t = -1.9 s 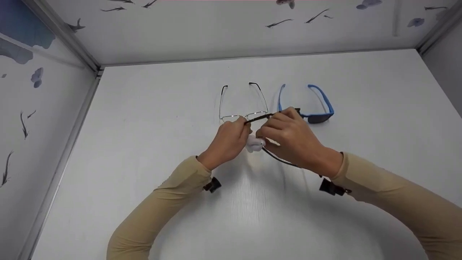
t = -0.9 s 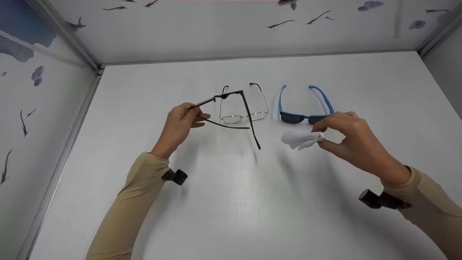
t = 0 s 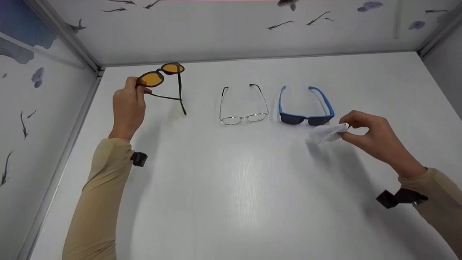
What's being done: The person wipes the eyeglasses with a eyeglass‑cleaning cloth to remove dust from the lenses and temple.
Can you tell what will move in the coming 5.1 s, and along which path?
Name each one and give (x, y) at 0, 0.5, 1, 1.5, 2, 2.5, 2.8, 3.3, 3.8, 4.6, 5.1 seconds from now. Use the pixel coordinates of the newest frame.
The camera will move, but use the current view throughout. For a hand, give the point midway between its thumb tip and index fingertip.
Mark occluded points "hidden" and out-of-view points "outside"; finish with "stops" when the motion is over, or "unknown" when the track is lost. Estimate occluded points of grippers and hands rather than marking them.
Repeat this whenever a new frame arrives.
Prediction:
black sunglasses with amber lenses: (160, 71) (184, 92) (191, 122) (188, 125) stops
thin metal-framed eyeglasses: (244, 118) (244, 118) (244, 118) (244, 118) (244, 118) (244, 118) (244, 118) (244, 118) (247, 115) (247, 110) (248, 108)
white cleaning cloth: (328, 132) (328, 140) (324, 142) (323, 143) (321, 142) (308, 139) (305, 138) (303, 139) (302, 139) (302, 142) (300, 143)
left hand: (149, 86) (170, 101) (177, 122) (172, 133) (172, 127) (208, 119) (219, 122) (222, 119) (227, 119) (231, 121) (232, 121)
right hand: (342, 131) (341, 137) (339, 138) (338, 139) (336, 138) (324, 134) (320, 133) (317, 134) (315, 136) stops

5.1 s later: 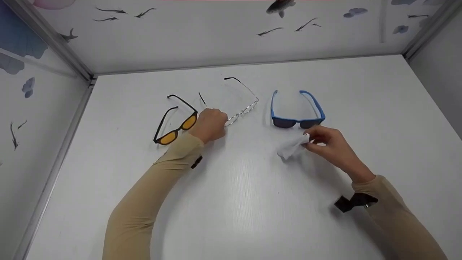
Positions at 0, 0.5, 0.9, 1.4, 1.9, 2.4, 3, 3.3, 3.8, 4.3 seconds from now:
thin metal-framed eyeglasses: (240, 113) (252, 106) (257, 116) (264, 117) (264, 114) (262, 114) (264, 115) (267, 120) (265, 116) (273, 129)
white cleaning cloth: (292, 146) (289, 137) (284, 125) (264, 123) (254, 140) (255, 133) (253, 135) (265, 124) (267, 132) (285, 106)
left hand: (225, 126) (239, 126) (246, 141) (257, 150) (260, 144) (258, 145) (260, 146) (260, 150) (256, 148) (259, 152)
right hand: (305, 142) (300, 133) (290, 127) (273, 129) (265, 143) (262, 136) (262, 140) (271, 131) (275, 135) (290, 111)

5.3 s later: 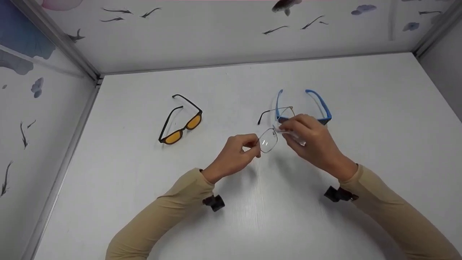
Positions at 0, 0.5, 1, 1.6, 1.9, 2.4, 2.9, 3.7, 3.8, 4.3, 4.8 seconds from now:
thin metal-framed eyeglasses: (275, 127) (277, 127) (273, 128) (271, 125) (275, 128) (264, 113) (274, 116) (270, 112) (269, 112) (270, 114) (267, 118)
white cleaning cloth: (280, 129) (290, 109) (289, 118) (284, 122) (289, 110) (285, 130) (276, 128) (273, 123) (273, 123) (269, 124) (265, 126)
left hand: (264, 151) (263, 153) (260, 153) (258, 151) (261, 153) (252, 142) (258, 146) (259, 144) (258, 144) (253, 142) (250, 143)
right hand: (287, 132) (294, 116) (295, 122) (291, 125) (295, 117) (291, 136) (284, 136) (281, 129) (280, 129) (275, 129) (271, 130)

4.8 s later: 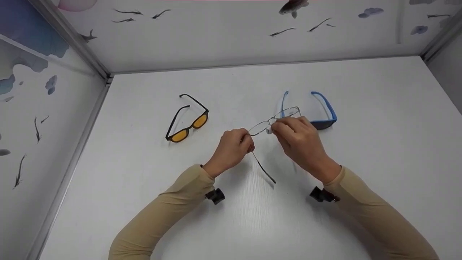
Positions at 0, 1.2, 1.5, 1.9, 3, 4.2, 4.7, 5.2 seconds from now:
thin metal-framed eyeglasses: (272, 118) (273, 119) (275, 119) (279, 128) (278, 128) (269, 133) (278, 135) (280, 139)
white cleaning cloth: (271, 126) (254, 138) (264, 125) (258, 140) (258, 138) (288, 129) (297, 111) (285, 127)
left hand: (255, 142) (257, 142) (260, 147) (264, 151) (264, 154) (255, 153) (264, 157) (266, 158)
right hand: (276, 130) (261, 138) (270, 129) (267, 141) (266, 141) (294, 134) (298, 119) (289, 132)

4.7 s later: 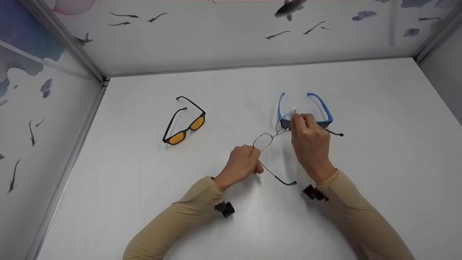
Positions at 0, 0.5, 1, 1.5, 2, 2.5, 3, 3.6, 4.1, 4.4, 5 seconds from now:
thin metal-framed eyeglasses: (275, 136) (277, 140) (279, 139) (278, 141) (273, 138) (262, 128) (260, 125) (264, 123) (266, 119) stops
white cleaning cloth: (293, 112) (282, 128) (293, 119) (293, 124) (285, 145) (281, 158) (305, 147) (300, 128) (301, 121) stops
left hand: (262, 158) (263, 159) (265, 161) (263, 163) (257, 157) (244, 145) (237, 138) (240, 135) (246, 138) stops
right hand: (295, 120) (286, 133) (294, 127) (297, 130) (286, 140) (289, 160) (311, 150) (304, 128) (306, 117) (306, 116) (305, 122)

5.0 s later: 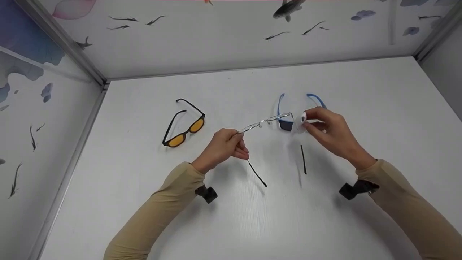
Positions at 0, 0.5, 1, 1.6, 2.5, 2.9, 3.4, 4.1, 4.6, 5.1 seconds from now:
thin metal-framed eyeglasses: (264, 121) (248, 108) (260, 123) (247, 114) (247, 113) (251, 116) (270, 118) (264, 115) (263, 113) (274, 125)
white cleaning cloth: (299, 124) (298, 139) (292, 114) (295, 142) (285, 155) (291, 145) (297, 119) (298, 133) (304, 143) (301, 127)
left hand: (247, 142) (237, 134) (245, 146) (235, 136) (235, 135) (237, 137) (251, 136) (247, 131) (246, 132) (254, 142)
right hand: (305, 123) (301, 140) (295, 115) (298, 142) (291, 155) (295, 145) (303, 116) (305, 134) (310, 145) (308, 125)

